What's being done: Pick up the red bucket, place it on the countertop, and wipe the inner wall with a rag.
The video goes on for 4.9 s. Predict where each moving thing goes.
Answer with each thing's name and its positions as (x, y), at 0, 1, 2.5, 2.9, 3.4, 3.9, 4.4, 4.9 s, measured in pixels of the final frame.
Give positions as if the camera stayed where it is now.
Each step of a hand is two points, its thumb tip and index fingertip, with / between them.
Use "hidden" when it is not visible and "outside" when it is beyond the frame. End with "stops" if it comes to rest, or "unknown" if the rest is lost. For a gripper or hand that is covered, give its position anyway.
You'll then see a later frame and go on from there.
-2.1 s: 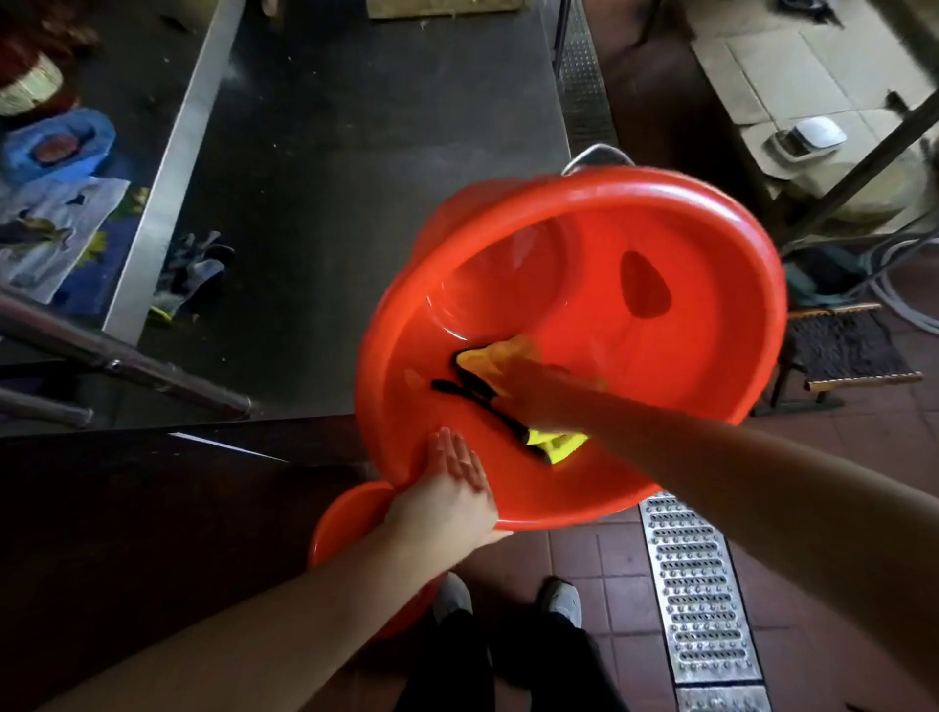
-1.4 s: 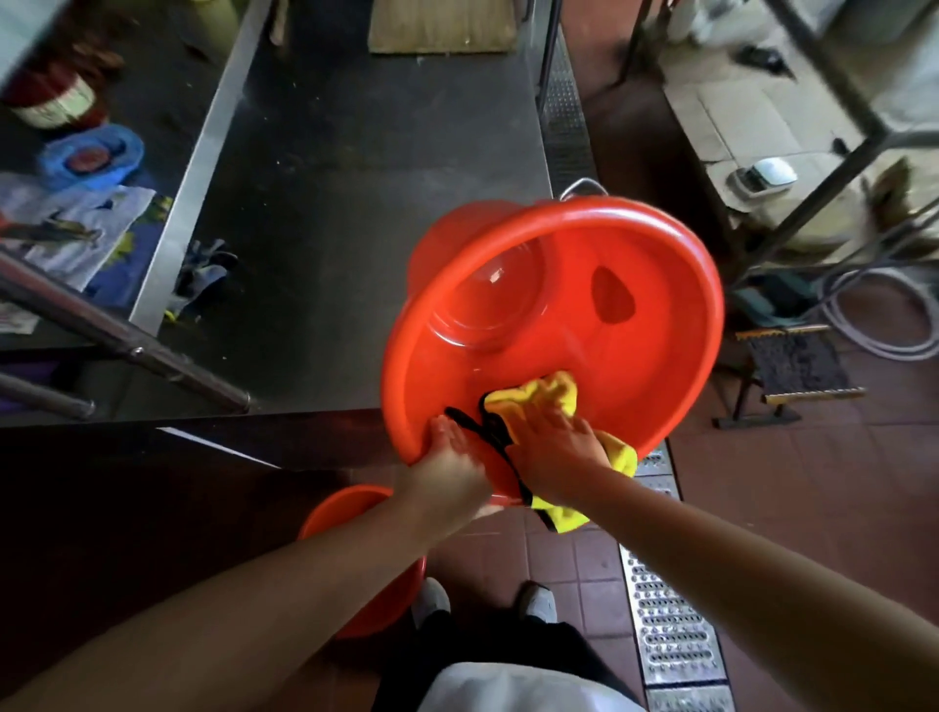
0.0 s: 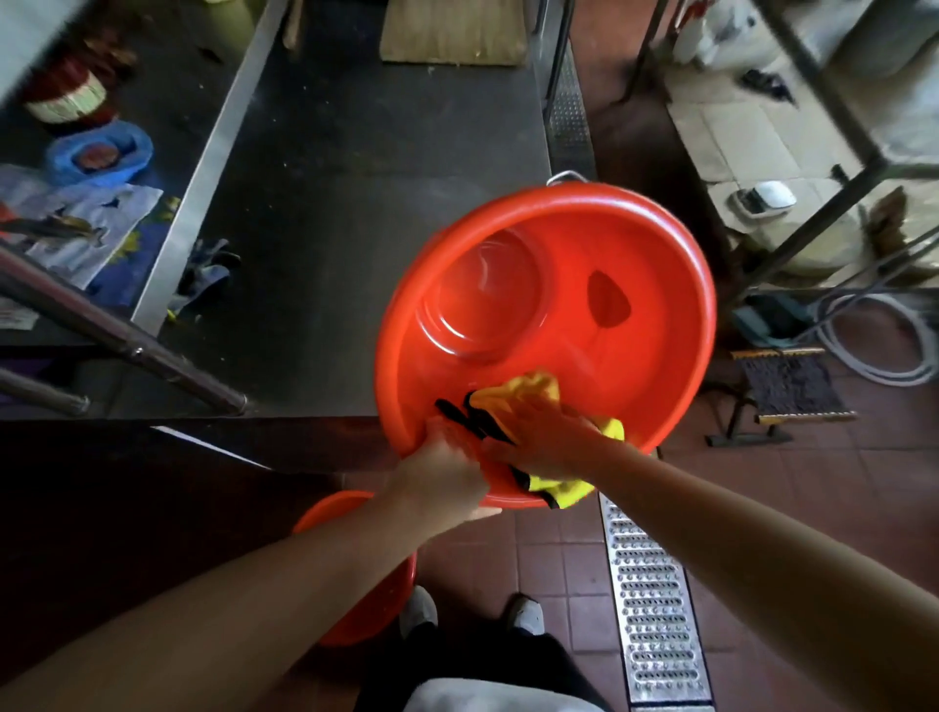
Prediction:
red plastic bucket with wire handle: (543, 341) (518, 339) (544, 353) (544, 355) (538, 355) (533, 347) (527, 345) (543, 332)
yellow rag with black trim: (540, 433) (581, 435) (538, 383) (522, 393) (567, 473) (568, 461) (590, 441) (555, 459)
left hand: (455, 508)/(432, 466) (494, 497)/(461, 419) (458, 489)/(440, 457) (440, 489)/(429, 462) (470, 468)/(462, 424) (450, 452)/(453, 414) (440, 450)/(441, 392) (478, 509)/(442, 448)
right hand: (483, 443)/(481, 397) (591, 500)/(552, 445) (518, 383)/(500, 370) (493, 399)/(478, 379) (518, 472)/(505, 423) (530, 516)/(513, 432) (600, 485)/(563, 455) (503, 464)/(493, 415)

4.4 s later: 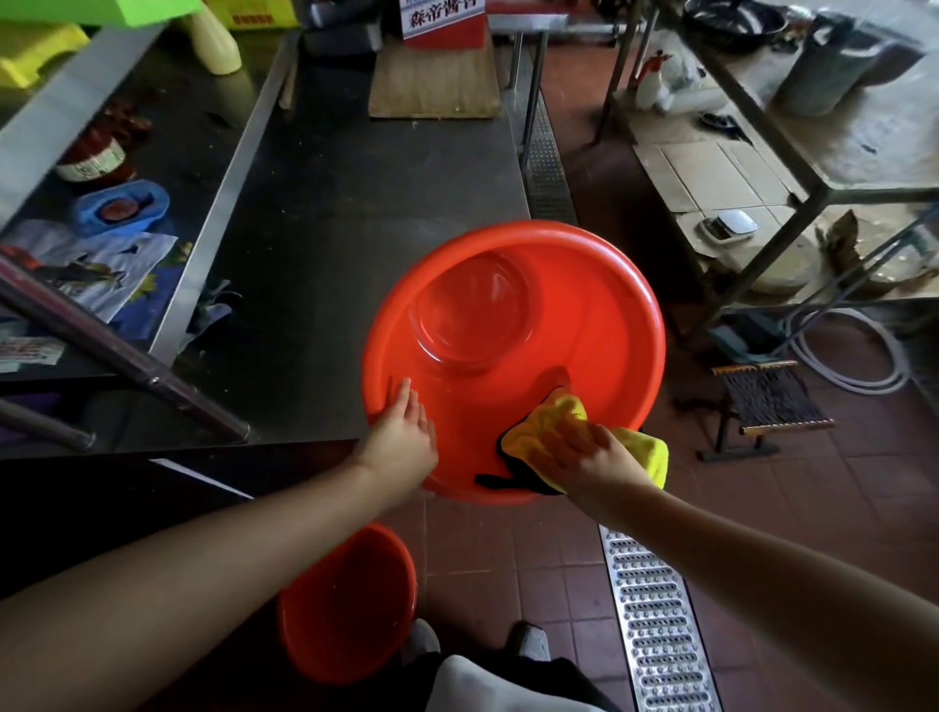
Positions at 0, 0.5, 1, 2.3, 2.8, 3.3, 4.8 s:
red plastic bucket with wire handle: (512, 360) (526, 347) (537, 360) (525, 358) (526, 358) (507, 327) (444, 259)
yellow rag with black trim: (575, 446) (543, 463) (545, 420) (555, 480) (513, 420) (498, 368) (450, 303)
left hand: (436, 460)/(435, 406) (474, 515)/(438, 460) (450, 512)/(438, 471) (464, 485)/(462, 442) (451, 506)/(437, 480) (479, 469)/(452, 461) (399, 244)/(394, 218)
right hand: (586, 486)/(552, 461) (495, 470)/(484, 426) (511, 422)/(500, 400) (504, 486)/(493, 432) (495, 431)/(473, 402) (478, 368)/(466, 359) (460, 251)/(462, 260)

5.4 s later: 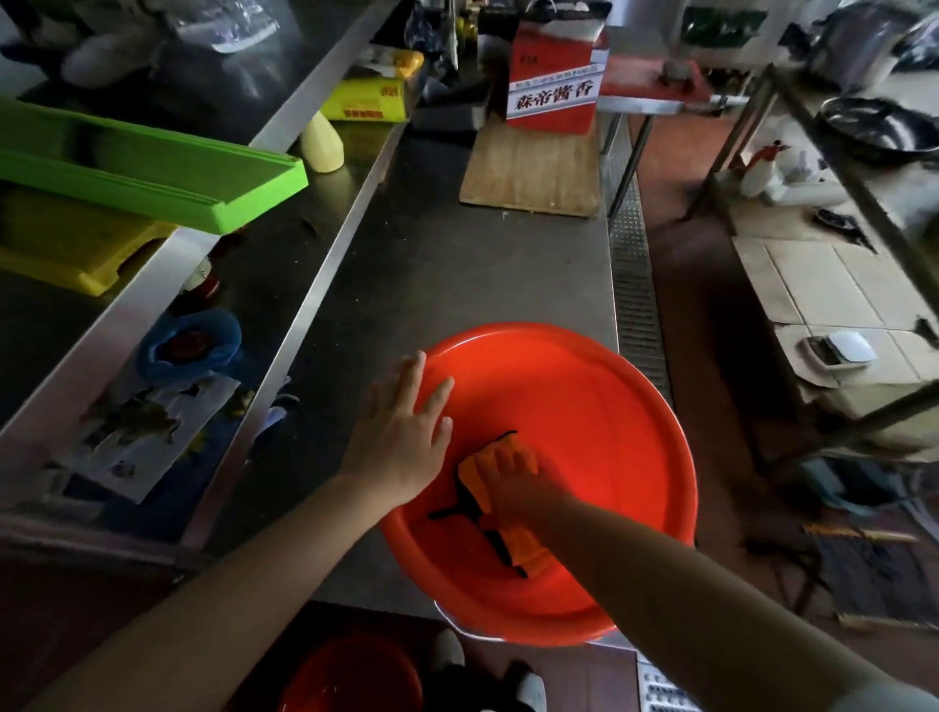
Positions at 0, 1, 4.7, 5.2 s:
left hand: (449, 413)/(446, 368) (442, 419)/(447, 386) (448, 445)/(467, 412) (452, 440)/(472, 405)
right hand: (485, 521)/(482, 456) (457, 518)/(457, 469) unknown

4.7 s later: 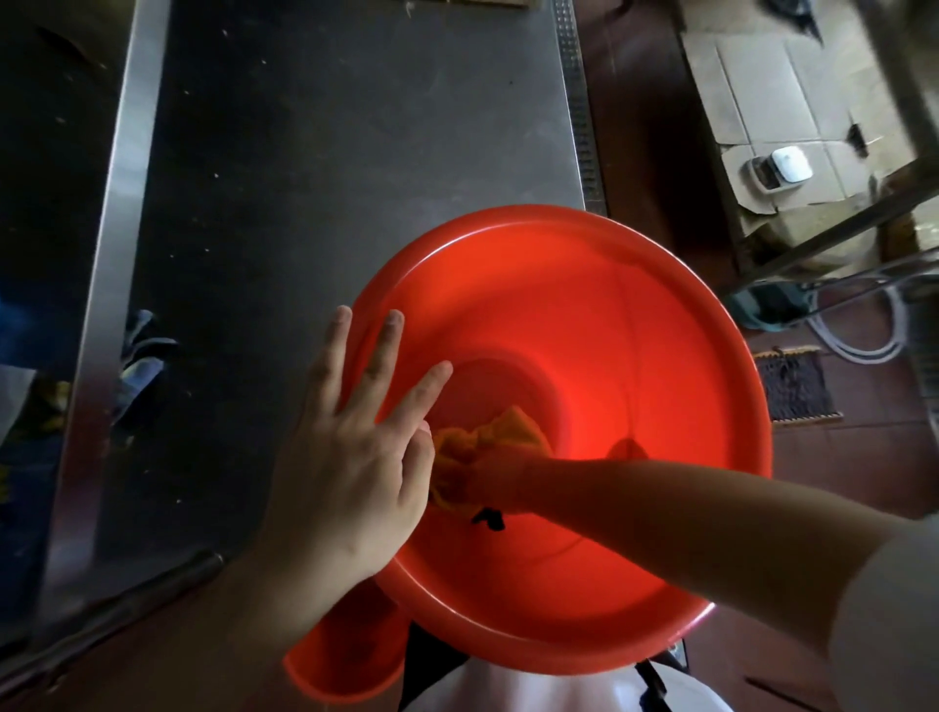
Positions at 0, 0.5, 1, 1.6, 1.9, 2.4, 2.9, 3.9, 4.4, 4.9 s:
red plastic bucket with wire handle: (555, 437) (567, 450) (586, 468) (651, 564) (645, 560) (665, 640) (613, 639) (598, 601) (605, 595) (608, 609)
yellow rag with black trim: hidden hidden (491, 426) (815, 423) (913, 536) (798, 595) (704, 588) (633, 597) (531, 591) (639, 536)
left hand: (420, 420)/(436, 361) (425, 413)/(442, 350) (419, 434)/(434, 380) (725, 671)/(722, 612) (688, 621)/(705, 577) (594, 574)/(558, 503) (549, 654)/(518, 532) (441, 535)/(470, 468) (420, 531)/(460, 467) (437, 543)/(468, 479)

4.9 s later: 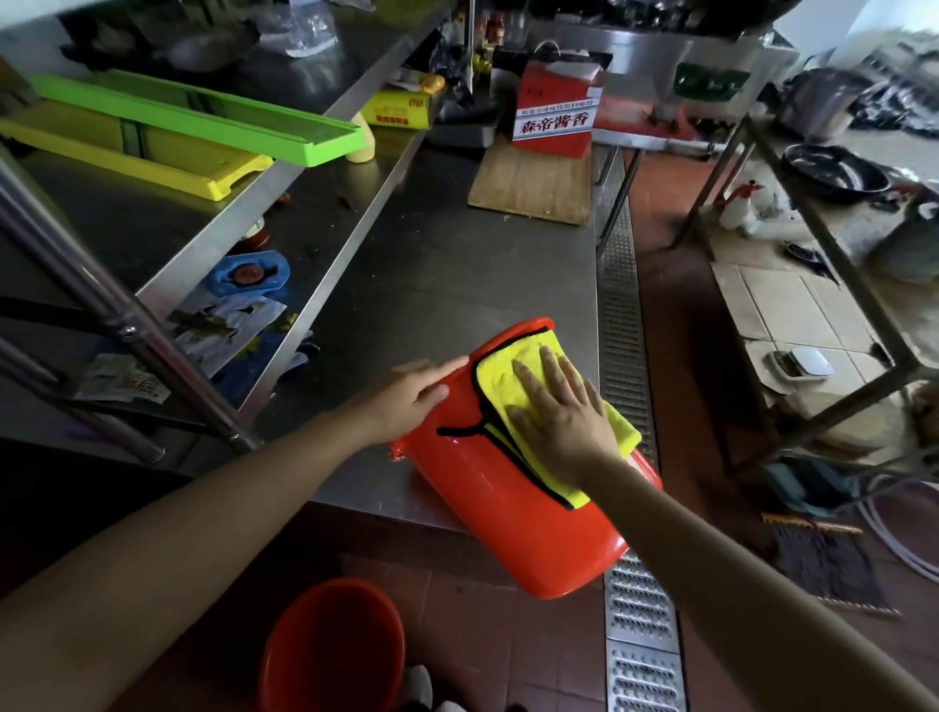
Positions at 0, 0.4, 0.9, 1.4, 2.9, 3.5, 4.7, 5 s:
yellow rag with black trim: (550, 414) (511, 439) (576, 401) (527, 450) (580, 482) (631, 463) (590, 490) (555, 456)
left hand: (445, 386)/(467, 351) (447, 379)/(476, 344) (449, 389)/(471, 350) (447, 385)/(474, 349) (450, 383)/(480, 350) (463, 371)/(490, 339) (460, 376)/(486, 345) (450, 387)/(476, 354)
right hand: (512, 408)/(520, 361) (469, 459)/(468, 404) (538, 379)/(542, 346) (494, 471)/(477, 428) (545, 540)/(536, 470) (599, 466)/(609, 414) (567, 538)/(553, 482) (521, 478)/(513, 423)

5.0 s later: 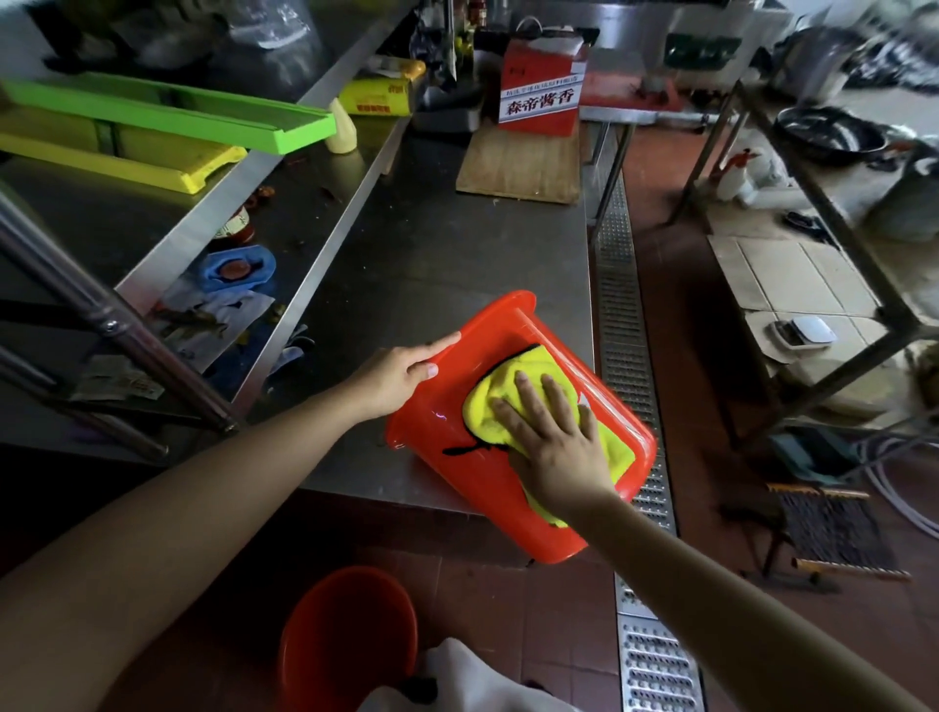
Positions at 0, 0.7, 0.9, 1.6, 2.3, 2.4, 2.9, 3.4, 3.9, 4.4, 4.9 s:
red plastic bucket with wire handle: (521, 426) (511, 429) (510, 431) (502, 430) (498, 444) (493, 447) (485, 452) (479, 462) (473, 461) (471, 469) (472, 482)
yellow rag with black trim: (543, 429) (589, 470) (563, 449) (586, 452) (504, 394) (486, 385) (565, 474) (477, 393) (574, 466) (474, 401) (520, 473)
left hand: (436, 366)/(459, 332) (414, 381)/(417, 353) (406, 390)/(408, 360) (400, 390)/(401, 361) (434, 347)/(427, 336) (424, 353)/(419, 341) (404, 372)/(404, 359) (380, 399)/(377, 381) (383, 398)/(380, 384) (363, 428)/(360, 410) (435, 355)/(421, 359)
right hand: (510, 452)/(500, 399) (569, 508)/(554, 454) (533, 476)/(522, 423) (569, 481)/(551, 428) (477, 416)/(466, 364) (454, 398)/(445, 348) (549, 505)/(527, 449) (452, 407)/(438, 360) (562, 476)/(544, 436) (450, 413)/(434, 370) (504, 502)/(481, 455)

